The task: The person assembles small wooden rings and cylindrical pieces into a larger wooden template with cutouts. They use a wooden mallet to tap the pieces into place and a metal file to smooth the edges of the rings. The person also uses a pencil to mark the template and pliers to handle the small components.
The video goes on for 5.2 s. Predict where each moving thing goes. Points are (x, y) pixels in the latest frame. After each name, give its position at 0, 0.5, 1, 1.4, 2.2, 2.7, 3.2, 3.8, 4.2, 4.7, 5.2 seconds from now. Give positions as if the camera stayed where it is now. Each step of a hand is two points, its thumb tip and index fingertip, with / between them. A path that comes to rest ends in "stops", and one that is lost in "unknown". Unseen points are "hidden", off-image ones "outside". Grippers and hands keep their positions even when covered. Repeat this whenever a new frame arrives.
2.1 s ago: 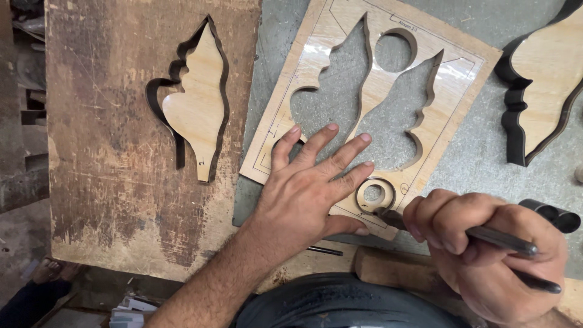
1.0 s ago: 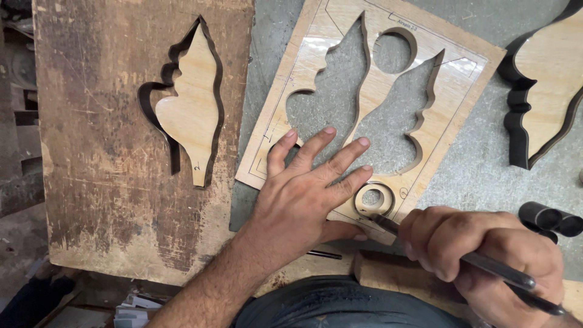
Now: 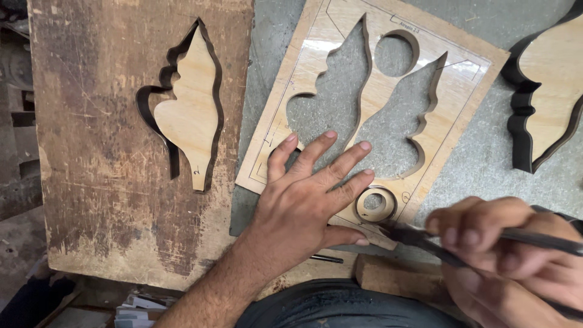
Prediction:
metal pliers: (451, 248) (451, 252) (452, 253) (449, 249) (458, 248) (531, 302) (484, 273) (476, 269) stops
black steel ring: (555, 246) (555, 246) (555, 246) (555, 246) (555, 246) (555, 246) (555, 246) (555, 246) (568, 275) (458, 238) (384, 211)
left hand: (359, 248)/(369, 178) (362, 249)/(370, 179) (360, 248)/(370, 181) (362, 247)/(372, 179) (365, 247)/(377, 177) (361, 249)/(372, 176) (359, 233)/(377, 173) (360, 239)/(377, 176) (362, 244)/(378, 166) (362, 242)/(377, 166) (359, 247)/(374, 166)
right hand: (465, 275)/(517, 277) (457, 273)/(496, 288) (465, 276)/(503, 285) (471, 272)/(499, 285) (484, 282)/(523, 292) (511, 320)/(532, 322) (458, 319)/(474, 313) (527, 259)/(574, 258) (544, 267)/outside (449, 250)/(476, 229) (391, 233)/(393, 202)

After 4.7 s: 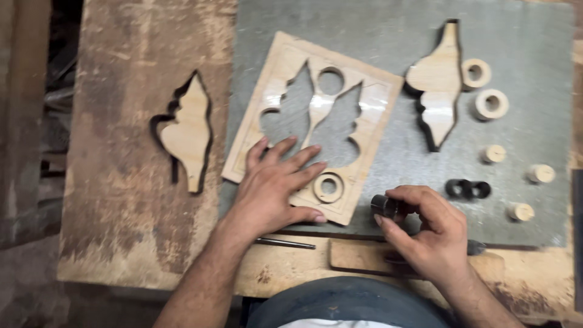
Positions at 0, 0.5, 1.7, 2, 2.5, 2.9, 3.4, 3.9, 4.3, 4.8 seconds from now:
metal pliers: (437, 251) (437, 251) (437, 251) (437, 251) (437, 251) (437, 251) (426, 218) (430, 209) stops
black steel ring: (384, 206) (329, 190) (325, 193) (322, 194) (325, 190) stops
long wooden mallet block: (410, 261) (410, 261) (410, 261) (410, 261) (410, 261) (410, 261) (410, 261) (419, 264) (496, 253) (445, 220)
left hand: (322, 227)/(323, 167) (318, 228)/(320, 165) (317, 233)/(319, 170) (317, 232)/(318, 175) (321, 229)/(314, 182) (321, 229)/(323, 168) (320, 229)/(323, 166) (322, 228)/(323, 164) (317, 221)/(307, 131) (313, 213)/(306, 141)
right hand: (383, 219)/(392, 195) (336, 206)/(331, 180) (329, 212)/(313, 181) (335, 209)/(306, 174) (333, 202)/(305, 163) (358, 213)/(352, 169) (424, 213)/(426, 210) (409, 283)/(418, 246) (457, 275)/(479, 232) (356, 232)/(377, 186)

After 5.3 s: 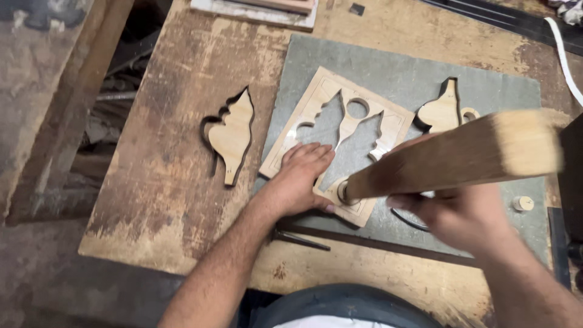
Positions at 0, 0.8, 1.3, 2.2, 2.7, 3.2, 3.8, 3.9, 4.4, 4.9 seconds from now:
long wooden mallet block: (451, 159) (472, 186) (432, 287) (412, 288) stops
small wooden cylinder plug: (523, 204) (523, 204) (523, 204) (523, 204) (539, 205) (357, 195) (352, 195) (347, 195) (339, 195) (338, 194)
left hand: (330, 212)/(332, 151) (330, 212)/(332, 150) (329, 209)/(335, 146) (323, 216)/(325, 145) (328, 221)/(330, 152) (325, 222)/(325, 155) (321, 221)/(320, 155) stops
right hand: (388, 198)/(400, 154) (412, 220)/(426, 186) (427, 292)/(421, 266) (495, 241)/(518, 220) (525, 204)/(546, 194) (356, 208)/(354, 190) (353, 203)/(355, 182) (349, 203)/(351, 182) (337, 204)/(343, 185) (338, 203)/(340, 188)

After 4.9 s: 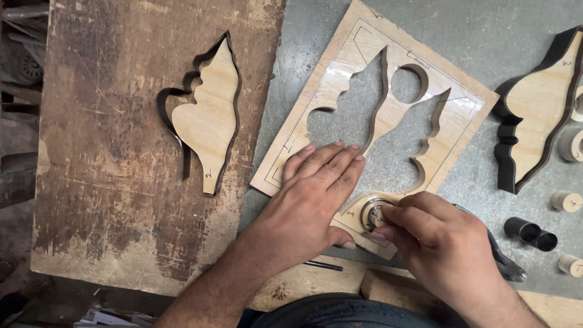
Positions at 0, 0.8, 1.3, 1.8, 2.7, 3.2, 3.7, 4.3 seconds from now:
long wooden mallet block: (442, 305) (442, 305) (445, 292) outside outside (529, 283) (480, 262) (497, 260)
small wooden cylinder plug: (381, 215) (379, 215) (390, 223) stops
metal punch with round head: (313, 263) (313, 263) (313, 263) (313, 263) (313, 263) (313, 260) (341, 292) (421, 277)
left hand: (351, 249)/(358, 158) (351, 251)/(359, 159) (358, 254)/(371, 164) (356, 242)/(366, 162) (346, 266)/(345, 217) (299, 264)/(305, 251) (327, 309)/(324, 293) (441, 286)/(436, 276)
right hand: (380, 231)/(385, 212) (378, 234)/(383, 216) (443, 312)/(457, 278) outside (542, 303)/(565, 276) (513, 306)/(519, 271) (468, 314)/(488, 274) (478, 303)/(500, 265)

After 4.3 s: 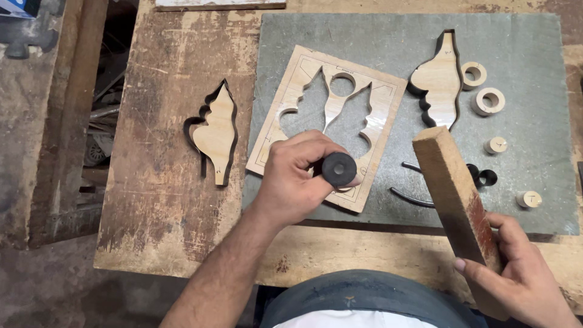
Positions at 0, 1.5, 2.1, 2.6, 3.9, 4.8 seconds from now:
plywood template with butterfly cutouts: (327, 127) (327, 127) (327, 127) (327, 127) (327, 131) (347, 139)
metal pliers: (433, 193) (433, 193) (433, 193) (433, 193) (434, 195) (374, 185)
long wooden mallet block: (463, 217) (427, 210) (429, 201) (415, 213) (406, 263) (406, 263)
metal punch with round head: (339, 170) (345, 178) (352, 181) (339, 182) (297, 237) (297, 237)
left hand: (353, 173)/(347, 166) (357, 175)/(356, 175) (355, 181)/(354, 174) (352, 176)/(354, 167) (326, 207)/(322, 177) (312, 208)/(317, 181)
right hand: (463, 264)/(472, 225) (453, 268)/(456, 202) (446, 265)/(452, 196) (444, 272)/(443, 204) (426, 214)/(427, 201) (385, 198)/(366, 182)

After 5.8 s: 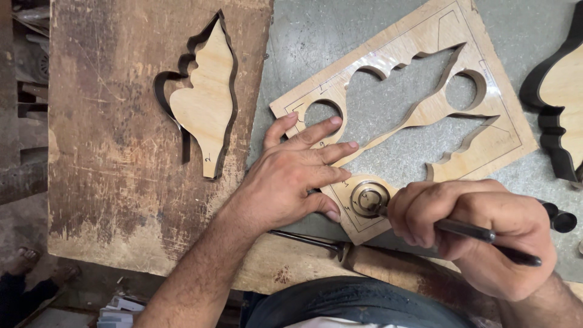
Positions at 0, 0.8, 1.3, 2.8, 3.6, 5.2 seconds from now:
plywood template with butterfly cutouts: (404, 120) (404, 120) (404, 120) (355, 144) (391, 155) (391, 155)
metal pliers: (442, 226) (452, 251) (526, 259) (488, 222) stops
long wooden mallet block: (435, 280) (435, 280) (435, 280) (450, 284) outside outside
left hand: (338, 219)/(348, 180) (339, 218)/(349, 180) (338, 218)/(349, 177) (352, 209)/(332, 173) (326, 189)/(310, 158) outside
right hand: (445, 233)/(462, 259) (497, 271)/(501, 288) (512, 259)/(526, 281) (502, 292)/(520, 288) outside unknown

